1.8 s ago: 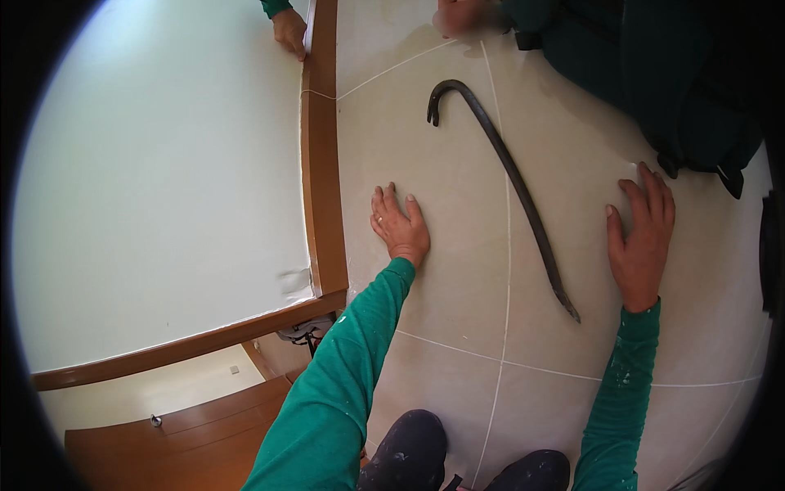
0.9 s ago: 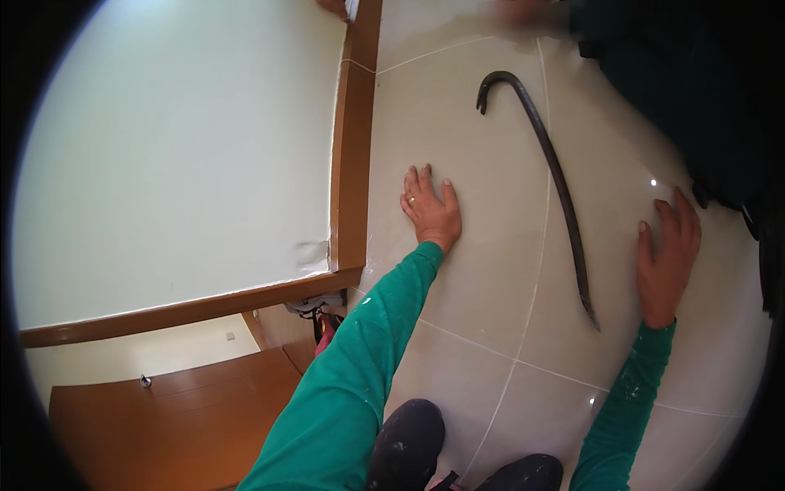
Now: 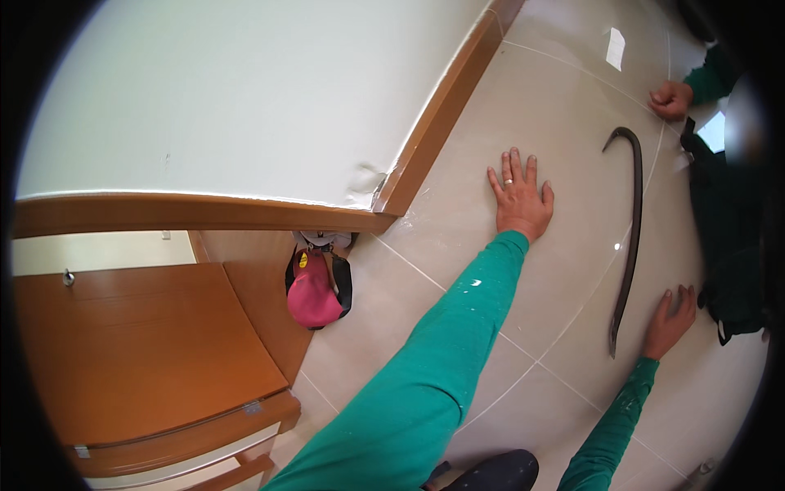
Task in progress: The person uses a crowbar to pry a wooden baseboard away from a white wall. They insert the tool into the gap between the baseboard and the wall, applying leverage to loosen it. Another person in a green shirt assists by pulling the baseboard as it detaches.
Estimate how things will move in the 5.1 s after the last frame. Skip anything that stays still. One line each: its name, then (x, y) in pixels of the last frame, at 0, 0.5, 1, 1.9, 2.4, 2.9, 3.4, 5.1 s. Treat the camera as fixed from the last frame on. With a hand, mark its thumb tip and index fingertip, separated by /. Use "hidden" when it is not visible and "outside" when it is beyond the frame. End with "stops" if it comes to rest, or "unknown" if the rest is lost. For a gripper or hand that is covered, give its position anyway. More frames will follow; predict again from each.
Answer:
dark steel crowbar: (635, 227) (635, 227) (635, 227) (635, 227) (635, 227) (635, 227) (635, 227) (666, 146)
left hand: (547, 184)/(529, 156) (552, 185)/(536, 157) (555, 186)/(540, 159) (418, 265)/(399, 249) (417, 265)/(398, 249) unknown

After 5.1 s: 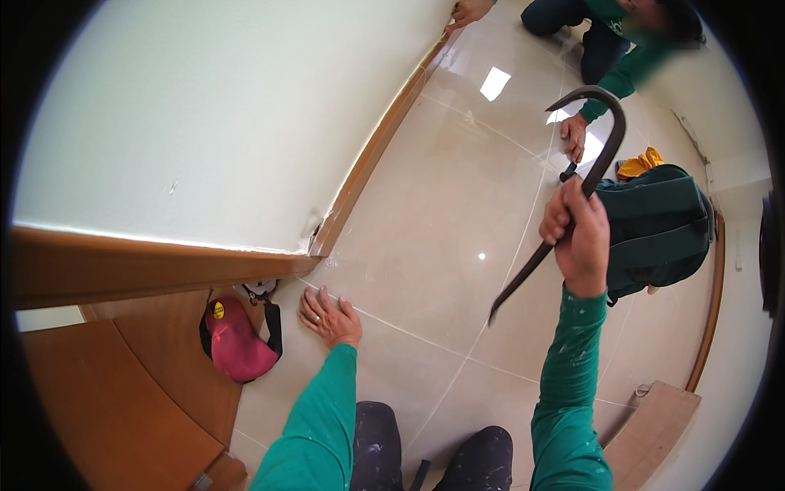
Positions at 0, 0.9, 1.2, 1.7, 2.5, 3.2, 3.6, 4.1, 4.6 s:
dark steel crowbar: (574, 206) (523, 56) (523, 75) (471, 150) (430, 210) (355, 178) (347, 166) (363, 166) (422, 183)
right hand: (573, 180)/(569, 201) (532, 30)/(523, 58) (536, 45)/(532, 76) (494, 104)/(485, 151) (454, 173)/(448, 214) (341, 140)/(347, 181) (307, 146)/(330, 186) (320, 148)/(338, 187) (409, 146)/(421, 190)

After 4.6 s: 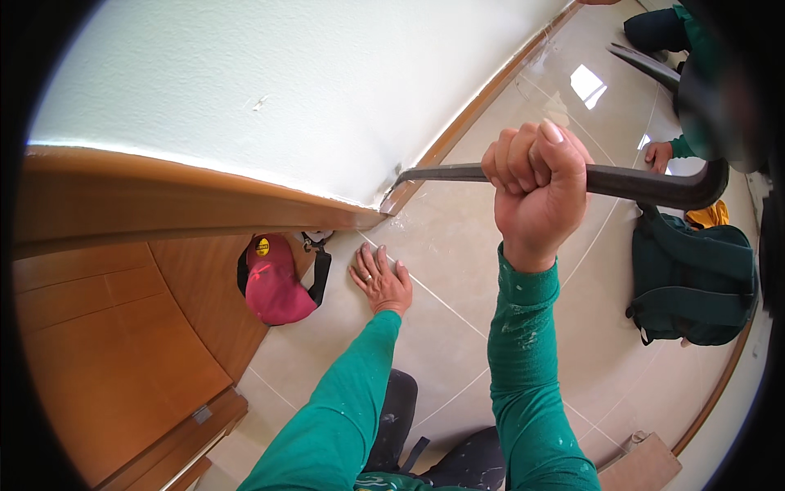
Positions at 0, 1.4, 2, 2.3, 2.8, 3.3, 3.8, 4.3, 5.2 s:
dark steel crowbar: (552, 177) (551, 197) (561, 187) (593, 238) (620, 354) (552, 489) (567, 488) (582, 384) (518, 158)
left hand: (400, 265)/(381, 247) (401, 265)/(382, 247) (400, 264)/(382, 248) (397, 265)/(379, 249) (397, 264)/(379, 247) (406, 262)/(383, 242) (393, 298)/(388, 243) (479, 272)/(477, 291) (528, 111)/(510, 82)
right hand: (548, 132)/(544, 182) (551, 175)/(544, 202) (552, 148)/(548, 186) (590, 211)/(575, 244) (610, 323)/(592, 356) (548, 470)/(542, 462) (549, 489)/(559, 486) (563, 420)/(574, 408) (527, 192)/(523, 173)

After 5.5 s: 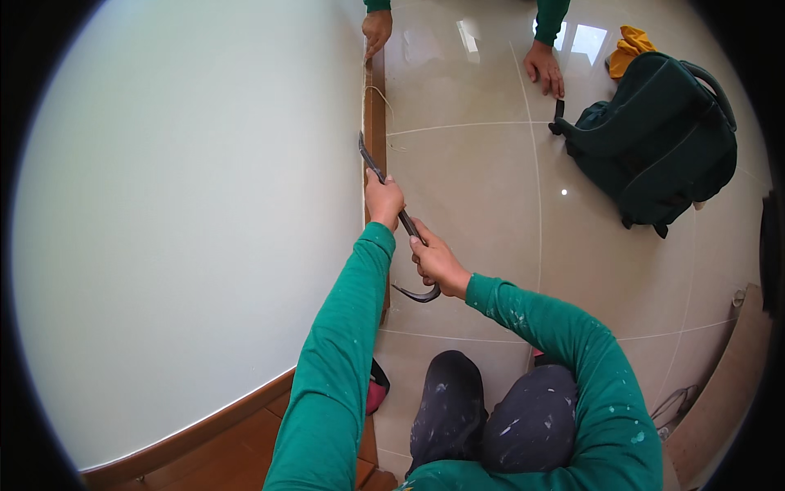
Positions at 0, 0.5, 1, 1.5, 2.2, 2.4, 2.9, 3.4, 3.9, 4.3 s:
dark steel crowbar: (404, 218) (407, 208) (422, 213) (410, 199) (416, 196) (412, 196) (406, 194) (452, 219) (466, 245) (469, 225)
left hand: (391, 178)/(371, 170) (390, 164)/(370, 154) (399, 172)/(377, 162) (390, 159)/(371, 151) (395, 161)/(375, 153) (391, 156)/(372, 148) (392, 158)/(374, 152) (433, 211)/(405, 198) (457, 221)/(454, 227) (459, 220)/(452, 229)
right hand: (413, 241)/(411, 221) (415, 220)/(412, 204) (431, 225)/(423, 209) (416, 213)/(409, 197) (425, 211)/(418, 196) (417, 203)/(413, 190) (409, 211)/(409, 194) (481, 239)/(467, 225) (494, 230)/(477, 227) (468, 197)/(467, 198)

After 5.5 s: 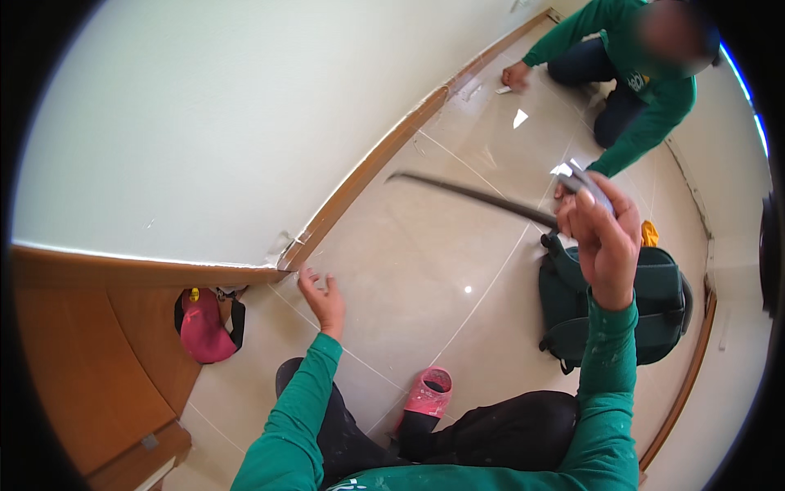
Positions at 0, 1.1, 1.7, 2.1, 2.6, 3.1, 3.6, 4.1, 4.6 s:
dark steel crowbar: (503, 204) (504, 56) (518, 67) (517, 58) (510, 40) (491, 49) (511, 65) stops
left hand: (332, 276)/(305, 263) (400, 236)/(394, 216) (397, 212)/(389, 187) (398, 215)/(391, 190) (404, 211)/(396, 191) (474, 55)/(499, 57) (493, 74)/(496, 73) stops
right hand: (583, 188)/(562, 182) (518, 35)/(517, 43) (548, 51)/(543, 59) (548, 46)/(542, 48) (519, 24)/(524, 34) (505, 20)/(519, 30) (530, 33)/(537, 43) (534, 38)/(539, 47) (532, 34)/(543, 46)

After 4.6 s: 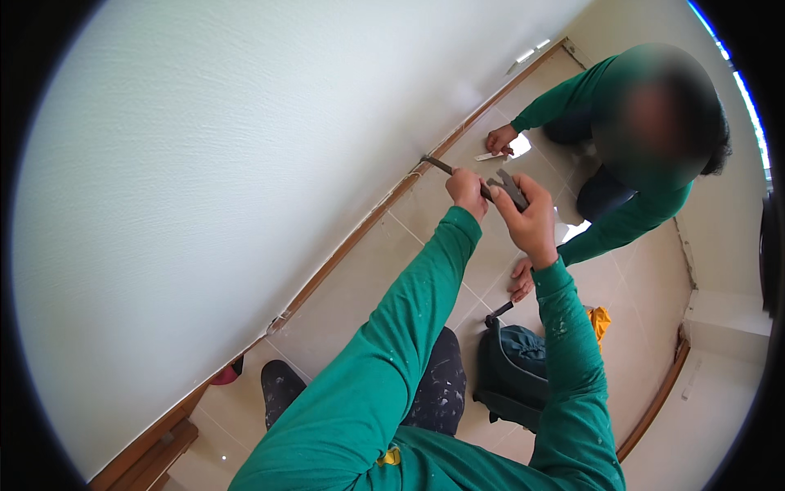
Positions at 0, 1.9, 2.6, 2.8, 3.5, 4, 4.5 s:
dark steel crowbar: (476, 185) (465, 162) (459, 154) (462, 163) (471, 193) (463, 163) (471, 225)
left hand: (468, 166)/(469, 166) (461, 157)/(469, 159) (456, 130)/(462, 126) (458, 137)/(464, 138) (456, 173)/(465, 176) (458, 146)/(464, 144) (458, 196)/(465, 204)
right hand: (490, 181)/(504, 186) (483, 189)/(494, 190) (443, 118)/(467, 130) (459, 139)/(481, 150) (485, 210)/(496, 213) (461, 144)/(479, 153) (489, 265)/(496, 267)

